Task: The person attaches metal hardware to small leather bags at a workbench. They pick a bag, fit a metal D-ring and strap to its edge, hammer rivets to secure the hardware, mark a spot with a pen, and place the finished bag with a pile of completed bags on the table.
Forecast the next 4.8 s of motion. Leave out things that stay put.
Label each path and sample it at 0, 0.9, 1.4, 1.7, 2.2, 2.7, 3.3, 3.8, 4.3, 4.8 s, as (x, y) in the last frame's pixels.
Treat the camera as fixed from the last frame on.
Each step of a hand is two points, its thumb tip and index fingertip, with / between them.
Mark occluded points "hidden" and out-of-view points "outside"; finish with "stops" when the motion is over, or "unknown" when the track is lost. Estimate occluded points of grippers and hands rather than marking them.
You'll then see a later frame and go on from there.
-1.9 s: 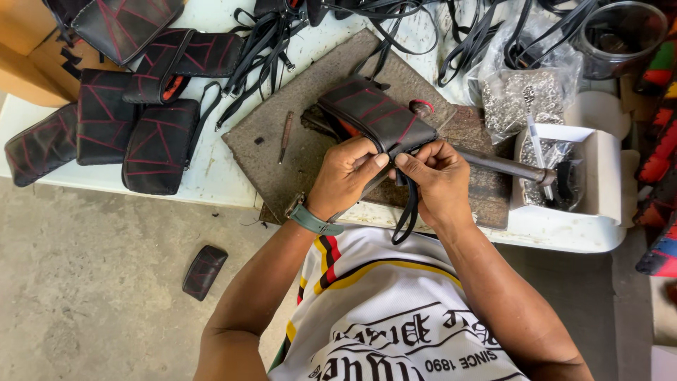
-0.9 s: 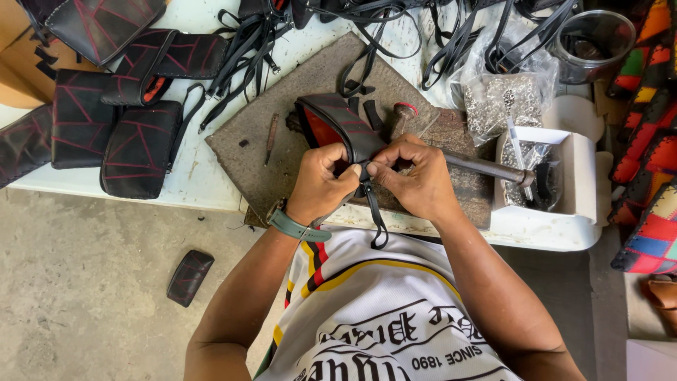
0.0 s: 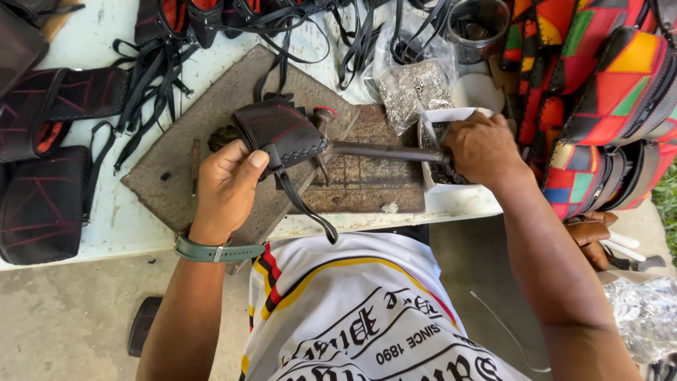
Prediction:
black leather pouch with red stitching and wrist strap: (277, 133) (288, 128) (298, 130) (288, 126) (284, 128) (289, 123) (263, 118) (266, 151) (309, 158) (280, 174)
left hand: (261, 158)/(273, 145) (286, 137)/(286, 148) (307, 153)/(308, 156) (308, 158)/(307, 160) (310, 159)/(303, 164) (319, 147)/(309, 161) (331, 171)/(326, 161) (351, 212)/(352, 192) (299, 168)/(305, 171) (271, 177)/(276, 169)
right hand: (459, 150)/(453, 150) (466, 135)/(462, 125) (343, 147)/(341, 142) (319, 153)/(318, 140) (321, 157)/(319, 148) (338, 155)/(359, 123) (342, 161)/(369, 129) (360, 196)/(352, 169) (325, 178)/(316, 140) (294, 212)/(280, 172)

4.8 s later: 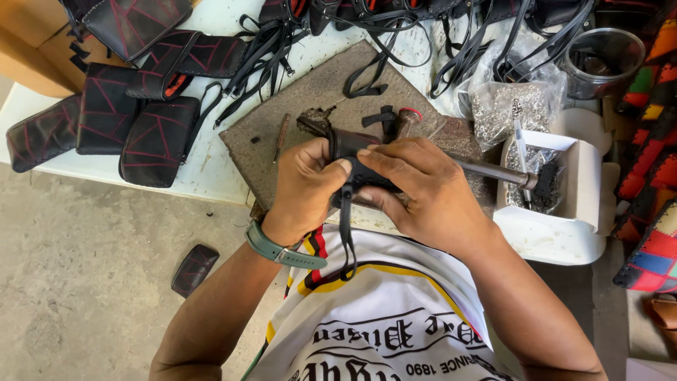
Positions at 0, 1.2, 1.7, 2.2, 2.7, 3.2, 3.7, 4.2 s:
black leather pouch with red stitching and wrist strap: (360, 161) (383, 129) (379, 129) (385, 138) (391, 137) (391, 134) (349, 102) (377, 144)
left hand: (348, 163)/(355, 156) (372, 134)/(372, 131) (375, 137)/(373, 136) (383, 145)/(384, 144) (383, 145)/(378, 144) (383, 143)/(374, 142) (295, 70)/(299, 63) (350, 115)/(354, 114)
right hand: (365, 198)/(365, 157) (407, 140)/(409, 123) (379, 148)/(402, 135) (399, 131)/(409, 125) (404, 139)/(414, 109) (394, 140)/(408, 124) (548, 180)/(546, 181) (542, 186)/(535, 181)

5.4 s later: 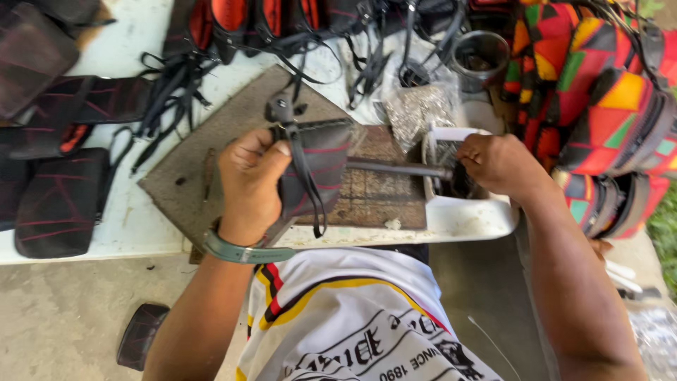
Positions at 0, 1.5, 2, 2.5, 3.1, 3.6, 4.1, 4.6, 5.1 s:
black leather pouch with red stitching and wrist strap: (312, 169) (327, 163) (309, 163) (301, 180) (316, 199) (218, 197) (194, 230) (261, 308) (261, 304)
worn grey work mat with a hole: (249, 164) (249, 164) (249, 164) (249, 164) (249, 164) (249, 164) (244, 152) (254, 147) (254, 147)
left hand: (287, 145)/(286, 153) (320, 159)/(321, 157) (338, 175)/(328, 168) (349, 209)/(344, 200) (321, 195)/(309, 192) (191, 153)/(185, 166) (164, 210)/(162, 209) (275, 268)/(278, 268) (197, 244)/(211, 258)
right hand: (463, 159)/(458, 152) (336, 164)/(357, 140) (351, 168)/(387, 143) (364, 193)/(396, 138) (338, 194)/(383, 125) (297, 218)/(299, 184) (261, 223)/(257, 198) (307, 339)/(293, 306) (291, 327)/(285, 309)

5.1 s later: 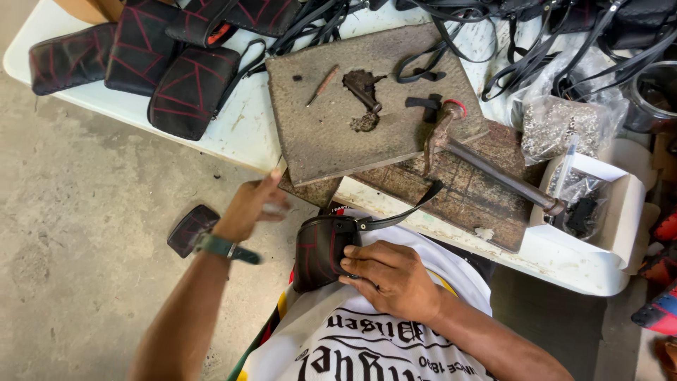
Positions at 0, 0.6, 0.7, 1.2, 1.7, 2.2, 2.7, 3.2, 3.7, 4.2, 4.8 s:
black leather pouch with red stitching and wrist strap: (326, 252) (323, 247) (323, 249) (322, 255) (328, 256) (315, 237) (318, 231) (322, 231) (328, 236) (333, 233) (334, 233)
claw hammer with red-rimmed head: (487, 167) (487, 167) (487, 167) (487, 167) (487, 167) (487, 167) (487, 167) (487, 167) (487, 167) (477, 171) (398, 182)
cylindrical metal rivet setter: (364, 96) (364, 96) (364, 96) (364, 96) (362, 104) (360, 102) (367, 101) (300, 195) (317, 211) (322, 210) (325, 211)
left hand: (280, 173)/(284, 191) (290, 172)/(298, 176) (286, 181)/(293, 188) (296, 211)/(272, 218) (357, 97)/(358, 86) (355, 91)/(374, 86) (374, 88)/(348, 95) (312, 204)/(309, 194) (324, 219)/(322, 203) (328, 218)/(320, 207) (330, 217)/(333, 207)
right hand: (345, 284)/(347, 266) (342, 276)/(343, 257) (343, 277)/(345, 258) (340, 285)/(344, 266) (346, 293)/(351, 273) (338, 268)/(331, 252) (346, 261)/(337, 246) (347, 259)/(337, 243) (343, 259)/(335, 245) (484, 182)/(493, 167) (411, 202)/(414, 174)

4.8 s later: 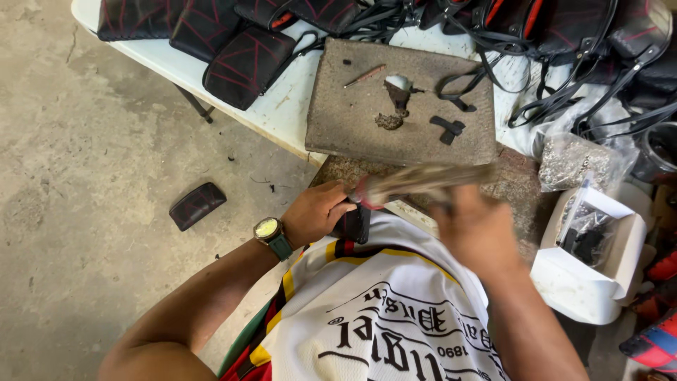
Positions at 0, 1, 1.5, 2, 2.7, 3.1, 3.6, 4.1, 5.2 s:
black leather pouch with red stitching and wrist strap: (352, 222) (355, 221) (353, 224) (343, 219) (348, 208) (280, 212) (357, 97) (365, 105) (382, 108)
claw hammer with red-rimmed head: (428, 180) (550, 145) (541, 182) stops
cylindrical metal rivet setter: (350, 198) (354, 200) (346, 199) (387, 116) (380, 75) stops
left hand: (351, 206)/(356, 197) (350, 207)/(343, 200) (349, 208)/(347, 190) (378, 116)/(373, 119) (344, 159)/(353, 168) (245, 148)/(261, 158) (344, 133)/(338, 136) (361, 141)/(356, 147) (383, 156)/(385, 151)
right hand: (434, 202)/(444, 176) (547, 170)/(564, 145) (357, 260)/(358, 219) (363, 252)/(361, 219) (454, 223)/(478, 213) (375, 182)/(360, 167) (369, 173)/(366, 169) (434, 153)/(441, 152) (401, 151)/(405, 146)

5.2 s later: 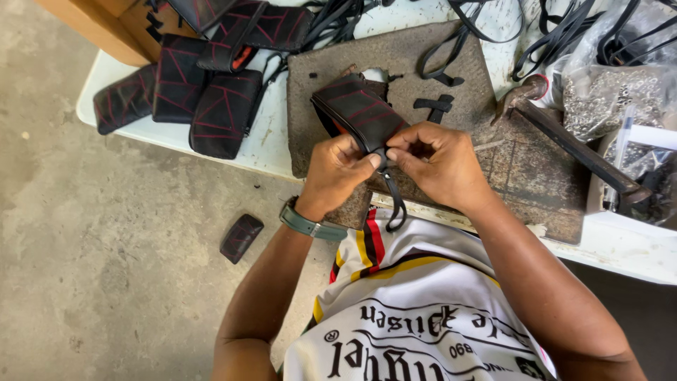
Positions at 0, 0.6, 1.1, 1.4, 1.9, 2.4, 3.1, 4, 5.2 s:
black leather pouch with red stitching and wrist strap: (360, 114) (369, 118) (363, 124) (365, 123) (363, 124) (376, 120) (411, 130) (411, 133) (401, 124)
left hand: (378, 160)/(379, 154) (372, 149)/(363, 166) (377, 160)/(381, 158) (377, 158)/(380, 158) (380, 161)/(384, 159) (378, 161)/(385, 151) (383, 149)/(391, 150) (412, 150)/(394, 166) (410, 167)/(412, 164)
right hand: (392, 153)/(395, 145) (396, 162)/(396, 153) (401, 159)/(400, 152) (401, 163)/(401, 157) (399, 159)/(400, 153) (398, 165)/(402, 152) (418, 186)/(412, 164) (439, 193)/(449, 174) (425, 168)/(425, 157)

